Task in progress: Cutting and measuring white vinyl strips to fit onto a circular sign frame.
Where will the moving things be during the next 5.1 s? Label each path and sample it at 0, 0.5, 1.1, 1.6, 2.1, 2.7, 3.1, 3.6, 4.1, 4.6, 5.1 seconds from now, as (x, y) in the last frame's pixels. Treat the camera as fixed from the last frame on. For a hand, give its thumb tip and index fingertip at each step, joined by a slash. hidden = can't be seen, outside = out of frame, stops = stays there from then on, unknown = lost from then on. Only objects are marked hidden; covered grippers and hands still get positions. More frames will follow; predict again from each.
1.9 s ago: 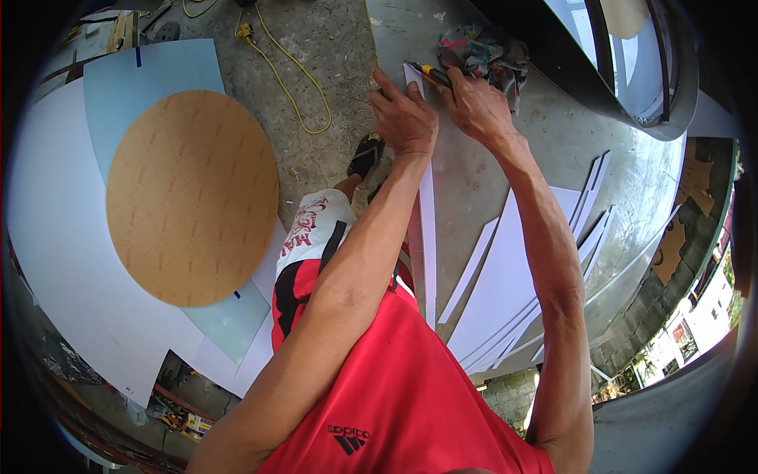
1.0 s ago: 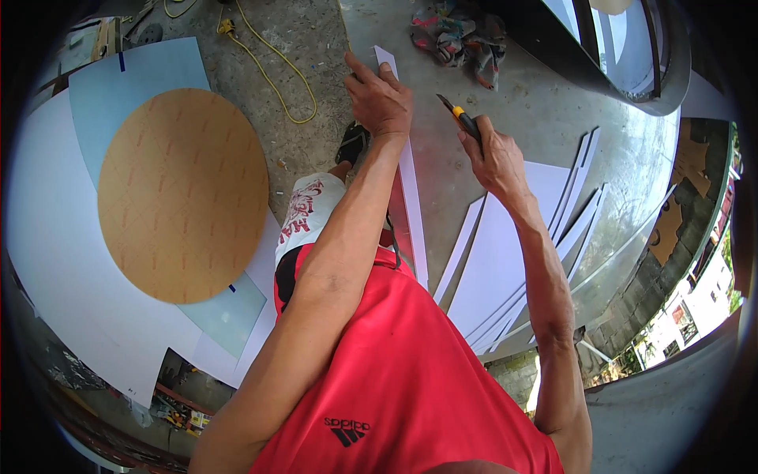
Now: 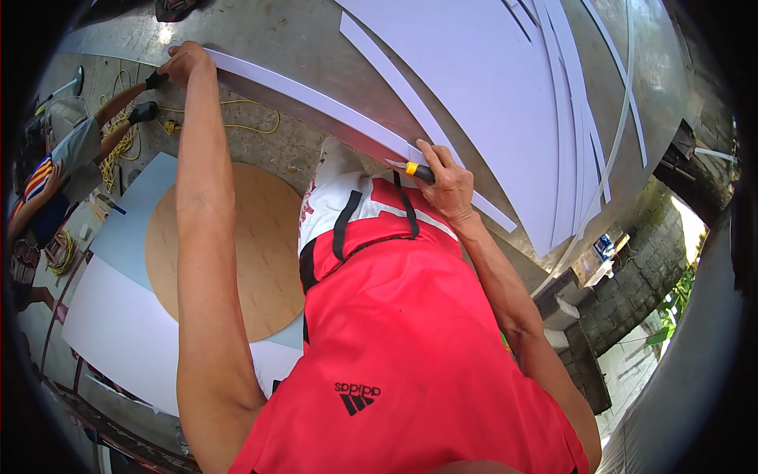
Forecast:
yellow and black utility knife: (416, 171) (403, 164) (405, 157) (406, 156) (417, 151) (414, 169) (414, 167) (413, 168) (413, 166) (413, 171) (417, 189)
long white vinyl strip: (349, 116) (337, 112) (316, 101) (306, 94) stops
left hand: (177, 51)/(167, 72) (175, 51)/(166, 72) (194, 55)/(169, 64) (370, 136)/(387, 118) (366, 137)/(395, 133) (361, 135)/(399, 140) (381, 148)/(401, 142) stops
right hand: (415, 175)/(423, 145) (402, 170)/(409, 143) (402, 160)/(409, 142) (405, 159)/(411, 141) (409, 156)/(415, 141) (409, 179)/(419, 179) (407, 176)/(418, 177) (407, 179)/(418, 180) (407, 180)/(418, 180) (410, 187)/(419, 188) (411, 202)/(422, 202)

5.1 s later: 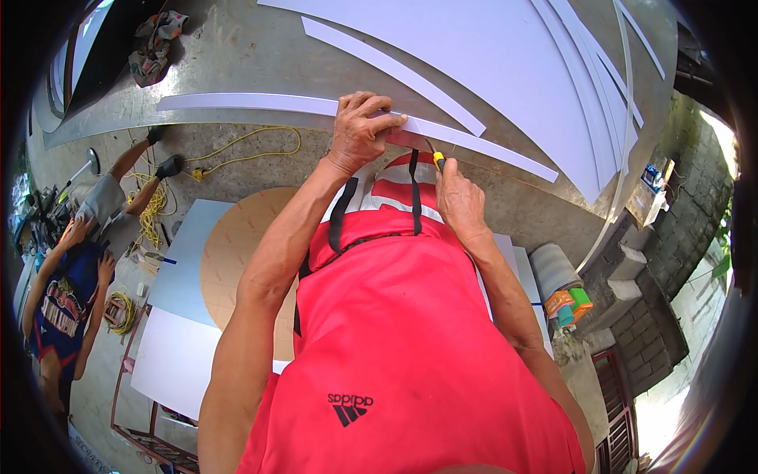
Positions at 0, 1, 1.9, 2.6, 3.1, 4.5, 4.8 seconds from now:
yellow and black utility knife: (438, 159) (427, 136) (498, 109) (480, 86) (494, 107) stops
long white vinyl strip: (298, 103) (299, 101) (287, 93) (273, 77) outside hidden hidden
white vinyl strip with angled end: hidden hidden (270, 111) (258, 106) (126, 13) (88, 73) (86, 76)
left hand: (387, 126)/(405, 118) (392, 126)/(402, 118) (399, 119)/(408, 99) (350, 101)/(330, 87) (154, 15)/outside (86, 50)/(94, 46) (88, 54)/(99, 44)
right hand: (438, 173)/(449, 171) (429, 153)/(441, 150) (427, 117)/(418, 95) (461, 111)/(457, 114) (303, 62)/(300, 64) unknown

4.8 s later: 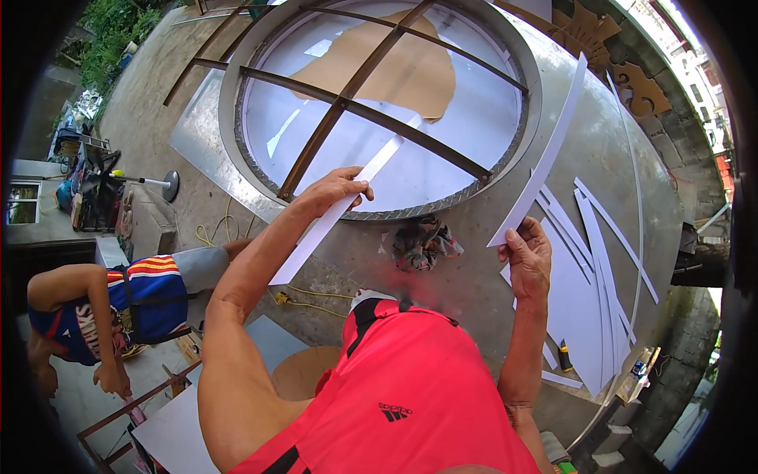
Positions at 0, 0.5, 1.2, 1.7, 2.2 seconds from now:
long white vinyl strip: (552, 152) (479, 117) (483, 126) stops
white vinyl strip with angled end: (347, 197) (380, 155) (453, 124) (478, 122) (479, 124)
left hand: (368, 183)/(375, 181) (387, 138)/(397, 142) (447, 116)/(460, 121) (472, 114)/(486, 115) (476, 110)/(490, 112)
right hand: (510, 231)/(513, 220) (453, 186)/(457, 179) (448, 186)/(450, 184) (453, 187)/(461, 187) (505, 119)/(507, 110)

